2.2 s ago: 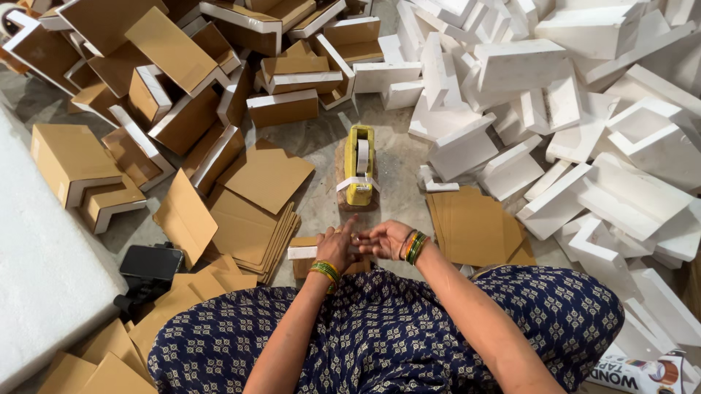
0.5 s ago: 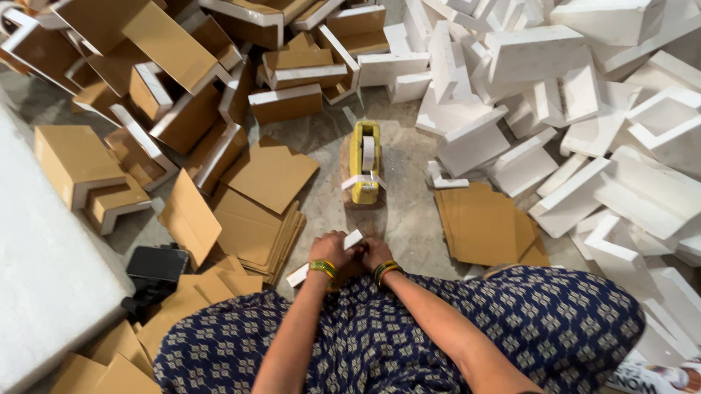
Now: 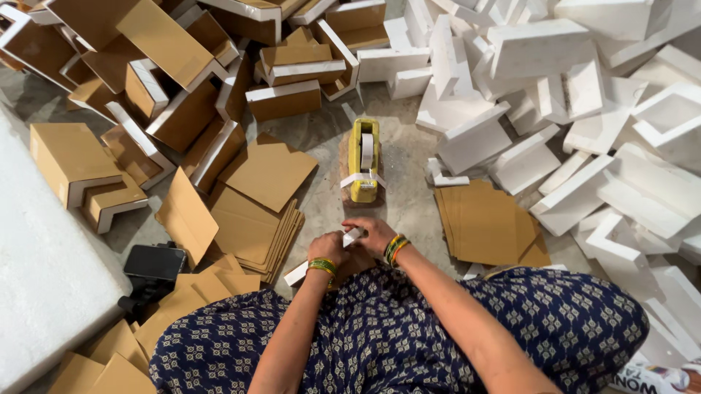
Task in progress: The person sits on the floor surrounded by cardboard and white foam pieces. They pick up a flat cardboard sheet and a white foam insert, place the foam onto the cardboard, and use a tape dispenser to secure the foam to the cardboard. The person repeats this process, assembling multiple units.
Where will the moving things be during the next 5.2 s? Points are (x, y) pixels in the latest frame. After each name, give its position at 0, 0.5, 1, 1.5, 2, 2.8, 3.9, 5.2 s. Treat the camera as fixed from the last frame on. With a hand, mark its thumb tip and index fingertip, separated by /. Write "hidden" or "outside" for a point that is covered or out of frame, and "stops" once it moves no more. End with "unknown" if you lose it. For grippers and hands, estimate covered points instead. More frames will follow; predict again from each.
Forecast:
cardboard-covered foam corner piece: (329, 260) (329, 263) (367, 240) (380, 242) (389, 239) (389, 240) (399, 261) hidden
left hand: (346, 249)/(341, 241) (343, 253)/(339, 245) (334, 232)/(331, 217) (354, 234)/(348, 221) (355, 231)/(353, 218) (353, 240)/(351, 226) (363, 253)/(377, 235) (278, 156)/(253, 114)
right hand: (353, 243)/(343, 223) (353, 246)/(348, 234) (399, 235)/(398, 220) (368, 175)/(372, 175) (358, 252)/(359, 248) (364, 210)/(371, 205) (382, 245)/(376, 231) (438, 224)/(441, 224)

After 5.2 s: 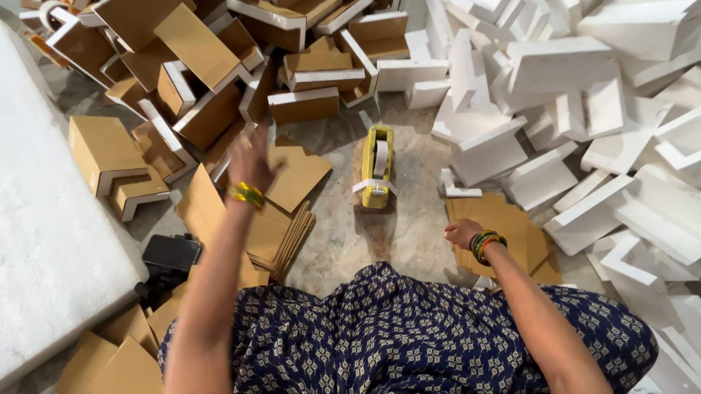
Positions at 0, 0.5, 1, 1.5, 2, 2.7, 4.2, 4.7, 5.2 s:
flat brown cardboard sheet: (290, 177) (274, 177) (271, 140) (299, 175) (372, 216) (382, 237) (351, 203) hidden hidden
white L-shaped foam piece: (490, 151) (490, 151) (497, 150) (410, 239) (371, 264) hidden (370, 244) (367, 256) (363, 235)
left hand: (286, 164)/(262, 123) (302, 201)/(286, 180) (251, 159)/(253, 158) (268, 205)/(268, 196) (339, 240)/(337, 232) (342, 251)/(344, 240) (326, 247)/(329, 210) (345, 253)/(345, 236) (348, 228)/(336, 207)
right hand: (444, 233)/(448, 234) (453, 215)/(466, 206) (476, 152)/(466, 147) (407, 223)/(391, 210) (399, 233)/(402, 211) (414, 229)/(419, 210) (406, 217)/(396, 203) (398, 240)/(395, 215) (390, 219)/(382, 209)

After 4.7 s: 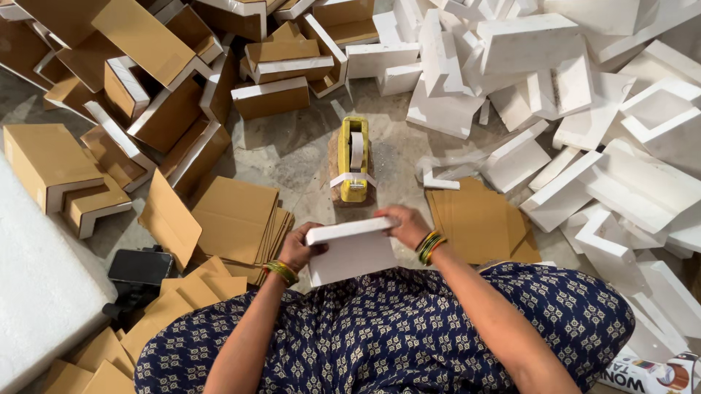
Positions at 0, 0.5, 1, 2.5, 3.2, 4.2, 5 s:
white L-shaped foam piece: (352, 250) (346, 228) (344, 229) (342, 226) (344, 221) (361, 231) (341, 227)
creased brown cardboard sheet: hidden hidden (109, 385) outside outside (308, 227) (266, 277)
plain brown cardboard sheet: hidden hidden hidden hidden (113, 334) (102, 321) (102, 321)
left hand: (328, 247)/(327, 231) (331, 222)/(317, 201) (330, 225)/(310, 193) (135, 391)/outside outside (272, 217)/(306, 219) (269, 228)/(287, 227)
right hand: (381, 232)/(377, 207) (372, 211)/(364, 202) (366, 215)/(365, 204) stops

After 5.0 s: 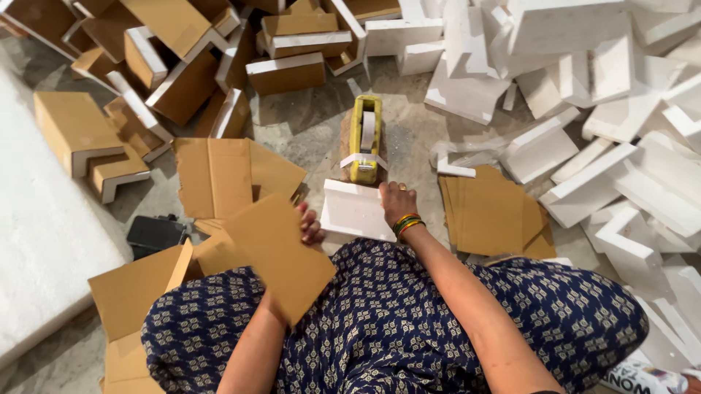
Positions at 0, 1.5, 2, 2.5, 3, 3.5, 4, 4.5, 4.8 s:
white L-shaped foam piece: (358, 210) (358, 245) (357, 214) (405, 200) (363, 192) (355, 194) (352, 199) (349, 197) (346, 205)
creased brown cardboard sheet: (279, 255) (357, 218) (358, 207) (359, 206) (359, 217) (354, 216) (352, 221) (357, 222) (355, 226)
left hand: (285, 207)/(303, 207) (336, 232)/(332, 215) (333, 212)/(330, 194) (336, 216)/(330, 202) (326, 210)/(323, 193) (324, 202)/(325, 186) (323, 212)/(322, 187) (358, 207)/(356, 191) (356, 214)/(354, 197)
right hand: (384, 203)/(384, 190) (384, 188)/(376, 192) (383, 213)/(385, 189) (385, 209)/(411, 199) (383, 204)/(396, 184) (381, 200)/(389, 183) (377, 206)/(385, 192) (397, 195)/(394, 174) (367, 158)/(371, 156)

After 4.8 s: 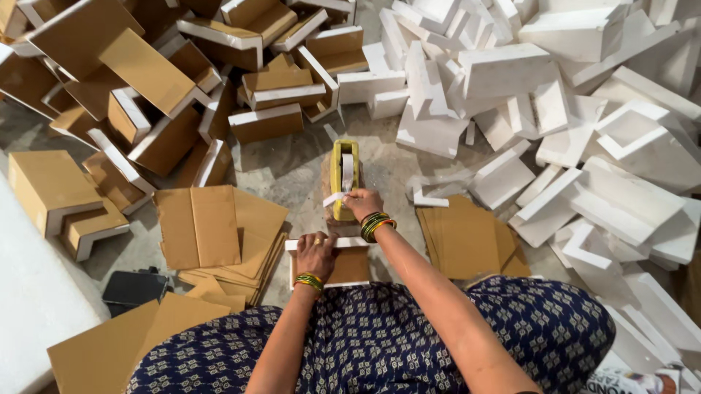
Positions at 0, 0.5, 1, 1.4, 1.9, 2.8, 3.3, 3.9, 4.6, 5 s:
white L-shaped foam piece: (329, 244) (326, 246) (324, 248) (324, 247) (348, 239) (366, 242) (374, 241) (371, 240) (370, 244) (380, 245)
creased brown cardboard sheet: (338, 265) (339, 269) (335, 272) (333, 269) (356, 263) (364, 265) (381, 265) (359, 265) (362, 266) (367, 273)
left hand: (338, 252)/(335, 237) (342, 258)/(330, 238) (350, 257)/(325, 240) (350, 253)/(327, 242) (366, 251)/(350, 231) (337, 247)/(340, 231) (344, 254)/(341, 231) (347, 249)/(343, 232) (345, 248)/(335, 238) (343, 249)/(342, 230)
right hand: (345, 198)/(349, 196) (353, 267)/(353, 261) (369, 241)/(370, 241) (347, 232)/(358, 240) (380, 251)/(372, 230) (346, 204)/(351, 203) (348, 255)/(348, 254) (354, 229)/(362, 222) (355, 231)/(361, 231) (342, 252)/(352, 237)

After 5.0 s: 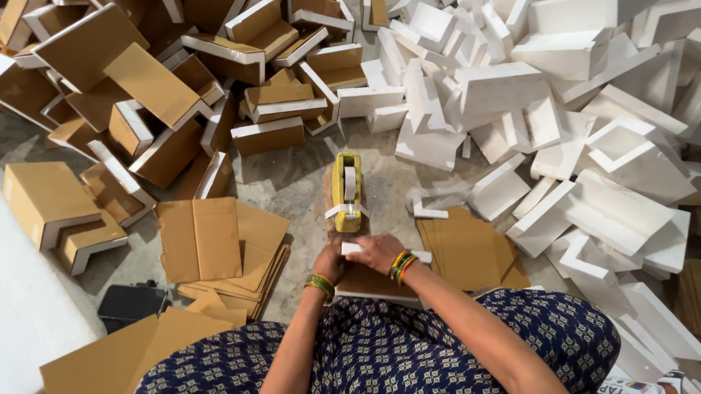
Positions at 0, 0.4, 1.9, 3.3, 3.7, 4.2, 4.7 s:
white L-shaped foam piece: (384, 254) (348, 251) (322, 253) (318, 256) (346, 258) (372, 250) (372, 248)
creased brown cardboard sheet: (372, 281) (344, 273) (322, 278) (318, 279) (344, 282) (371, 275) (359, 275)
left hand: (348, 257)/(346, 238) (330, 248)/(333, 209) (353, 261)/(346, 250) (355, 266)/(340, 246) (376, 266)/(364, 248) (345, 257)/(347, 241) (343, 260)/(343, 240)
right hand: (348, 260)/(357, 246) (348, 269)/(347, 232) (353, 226)/(353, 223) (355, 247)/(360, 253) (386, 266)/(371, 246) (364, 244)/(376, 221) (358, 260)/(359, 259)

